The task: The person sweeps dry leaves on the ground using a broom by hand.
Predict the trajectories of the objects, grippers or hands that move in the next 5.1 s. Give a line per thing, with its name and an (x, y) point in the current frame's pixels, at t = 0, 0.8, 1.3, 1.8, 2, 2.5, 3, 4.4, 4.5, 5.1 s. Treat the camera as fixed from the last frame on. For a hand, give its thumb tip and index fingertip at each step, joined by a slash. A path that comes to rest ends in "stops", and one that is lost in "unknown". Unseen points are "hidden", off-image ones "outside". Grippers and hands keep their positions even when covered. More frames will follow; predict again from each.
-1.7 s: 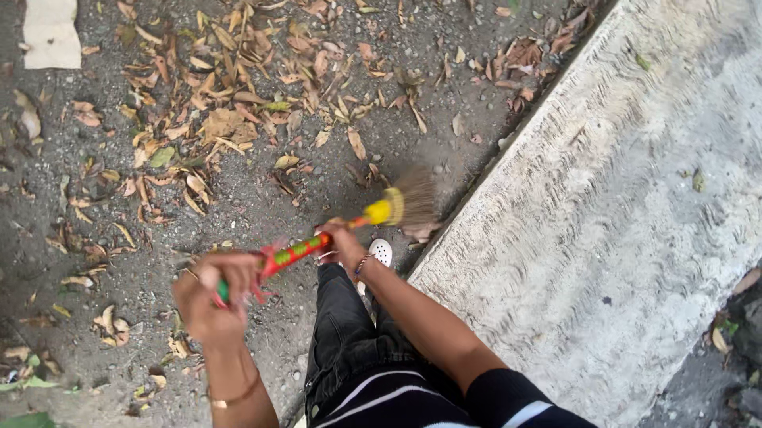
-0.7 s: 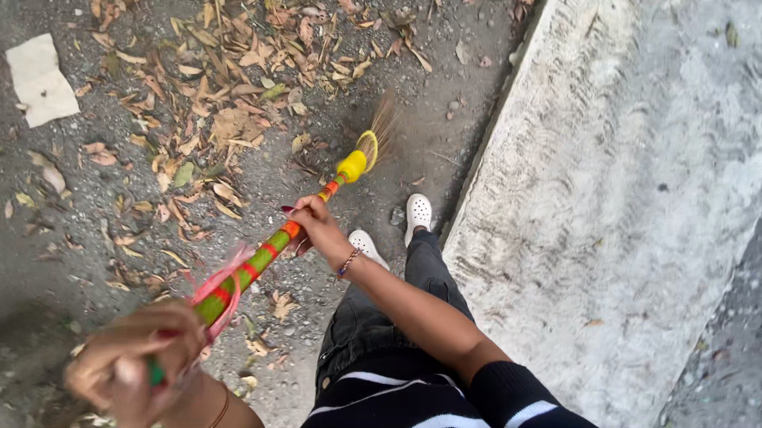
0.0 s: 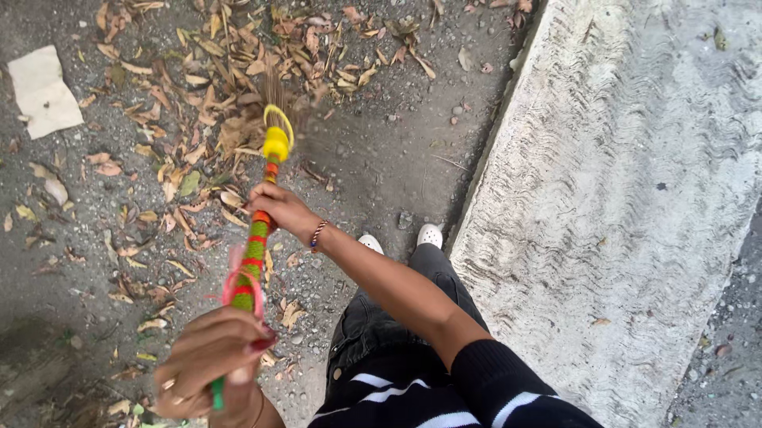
stick broom with red-green handle and yellow collar: (270, 178) outside outside outside outside outside outside (573, 19) (568, 31) (547, 64)
pile of dry leaves: (232, 101) (283, 2) (248, 20) stops
left hand: (264, 347)/(255, 339) outside outside outside outside outside outside outside outside outside
right hand: (252, 201)/(253, 201) (365, 27)/(368, 31) outside outside outside outside outside (574, 50)/(574, 54) (563, 50)/(559, 67) (534, 99)/(540, 96)

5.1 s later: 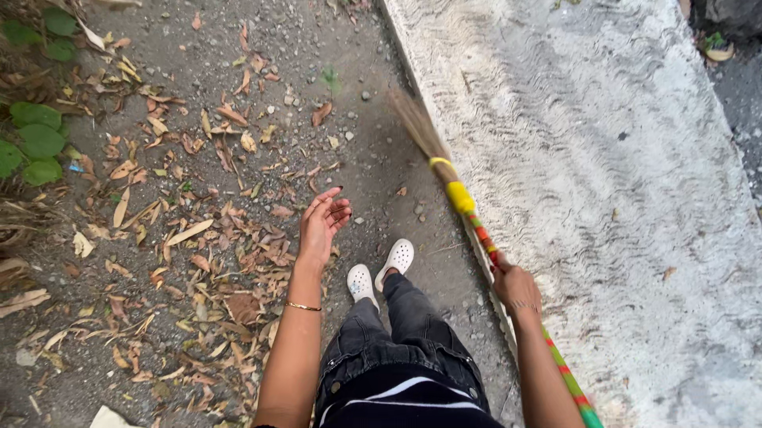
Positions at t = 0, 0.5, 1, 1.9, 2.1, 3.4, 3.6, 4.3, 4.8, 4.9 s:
stick broom with red-green handle and yellow collar: (481, 234) (396, 289) (388, 182) outside outside outside outside outside outside outside
left hand: (327, 201)/(336, 192) (276, 227)/(287, 216) (218, 225)/(225, 213) (242, 11)/(249, 7) outside outside outside outside outside outside
right hand: (497, 276)/(497, 261) (427, 323)/(423, 302) (408, 202)/(401, 189) (407, 26)/(412, 40) outside outside outside outside outside outside

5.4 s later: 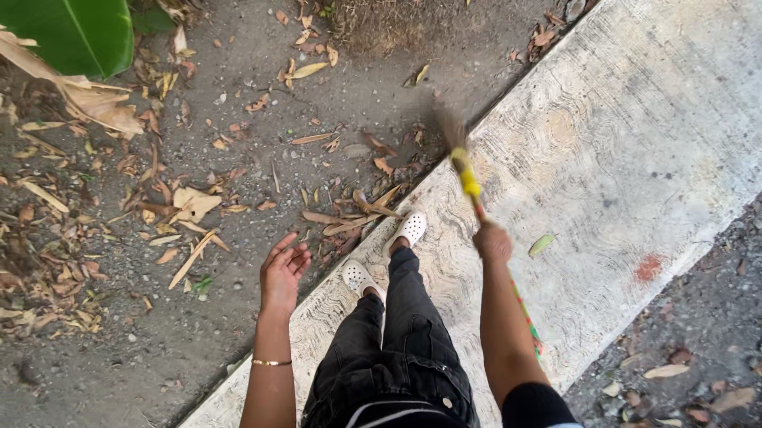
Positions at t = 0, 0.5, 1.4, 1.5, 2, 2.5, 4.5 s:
stick broom with red-green handle and yellow collar: (480, 212) (492, 295) (445, 271) (459, 240) (325, 280) (340, 284) (352, 218)
left hand: (290, 248)/(295, 233) (341, 237)/(349, 225) (346, 324)/(349, 307) (318, 344)/(320, 326) (248, 344)/(252, 329) (215, 356)/(217, 339) (236, 287)/(235, 273)
right hand: (480, 229)/(483, 229) (512, 348)/(510, 329) (461, 305)/(466, 285) (457, 279)/(462, 260) (338, 304)/(334, 294) (321, 310)/(331, 305) (361, 242)/(359, 233)

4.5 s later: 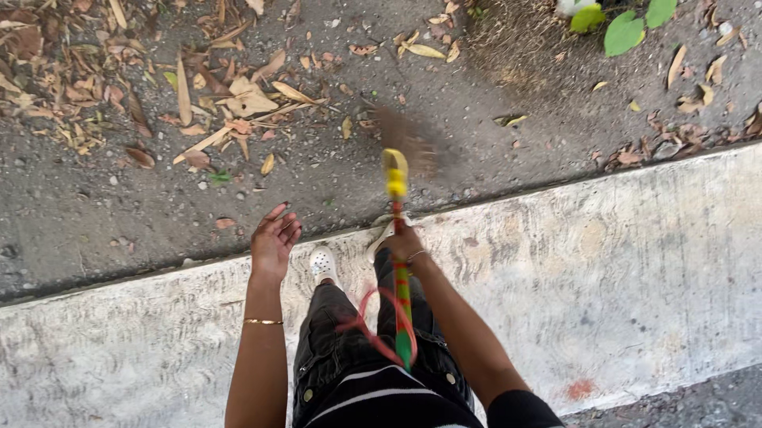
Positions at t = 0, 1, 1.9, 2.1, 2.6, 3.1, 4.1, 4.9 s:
stick broom with red-green handle and yellow collar: (398, 218) (481, 198) (380, 199) (350, 171) (483, 87) outside (505, 56) (508, 102)
left hand: (278, 220)/(282, 206) (365, 169)/(371, 160) (301, 171)/(307, 168) (280, 169)/(286, 156) (293, 133)/(296, 125) (397, 33)/(397, 28) (368, 93)/(370, 84) (365, 97)/(369, 90)
right hand: (393, 242)/(395, 234) (472, 220)/(472, 219) (376, 218)/(378, 221) (364, 199)/(361, 198) (496, 126)/(495, 101) (504, 2)/outside (519, 97)/(517, 85) (514, 141)/(508, 133)

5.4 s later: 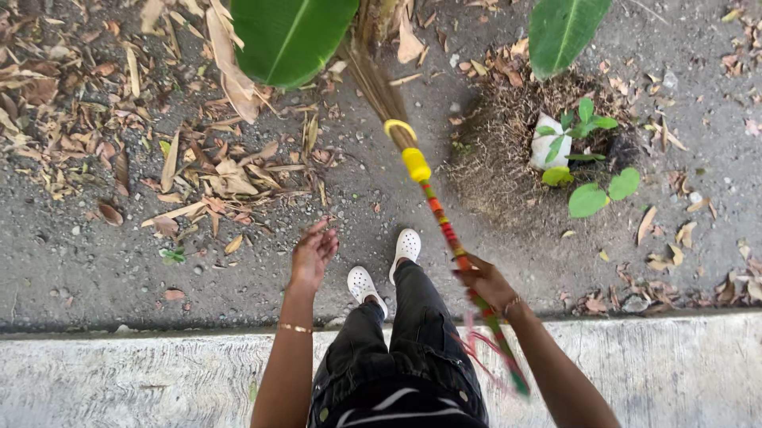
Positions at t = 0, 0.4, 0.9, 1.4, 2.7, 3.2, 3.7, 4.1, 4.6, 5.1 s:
stick broom with red-green handle and yellow collar: (438, 212) (473, 187) (489, 159) (428, 183) (223, 255) (187, 185) (173, 176) (74, 122) (167, 213) outside
pile of dry leaves: (95, 131) (95, 131) (95, 131) (95, 131) (95, 131) (33, 114) outside outside outside outside
left hand: (318, 232)/(323, 221) (276, 260)/(288, 251) (307, 234)/(314, 226) (324, 232)/(333, 224) outside (143, 267)/(131, 288) outside outside outside outside
right hand: (462, 278)/(458, 249) (461, 222)/(470, 221) (496, 204)/(502, 191) (455, 231)/(453, 202) (261, 265)/(243, 230) (219, 175)/(218, 177) (238, 188)/(222, 177) (140, 150)/(133, 143) (231, 229)/(229, 218) (102, 208)/(82, 195)

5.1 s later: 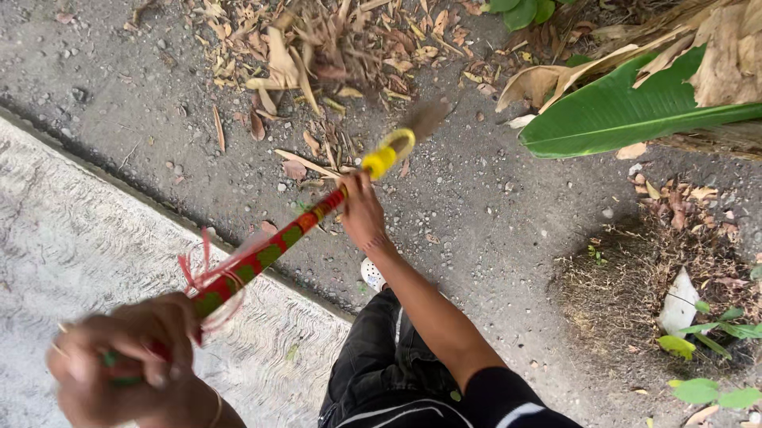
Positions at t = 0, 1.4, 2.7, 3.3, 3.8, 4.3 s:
stick broom with red-green handle and yellow collar: (336, 197) (341, 214) (286, 174) (123, 133) outside outside
pile of dry leaves: (310, 53) outside outside outside outside outside
left hand: (65, 360)/(139, 362) (339, 354)/(343, 339) (262, 141)/(243, 125) (70, 262)/(22, 247) (48, 116)/(40, 96) outside
right hand: (347, 199)/(341, 181) (357, 208)/(351, 207) (320, 196)/(310, 194) (182, 179)/(184, 167) (205, 40)/(196, 37) (110, 52)/(98, 47)

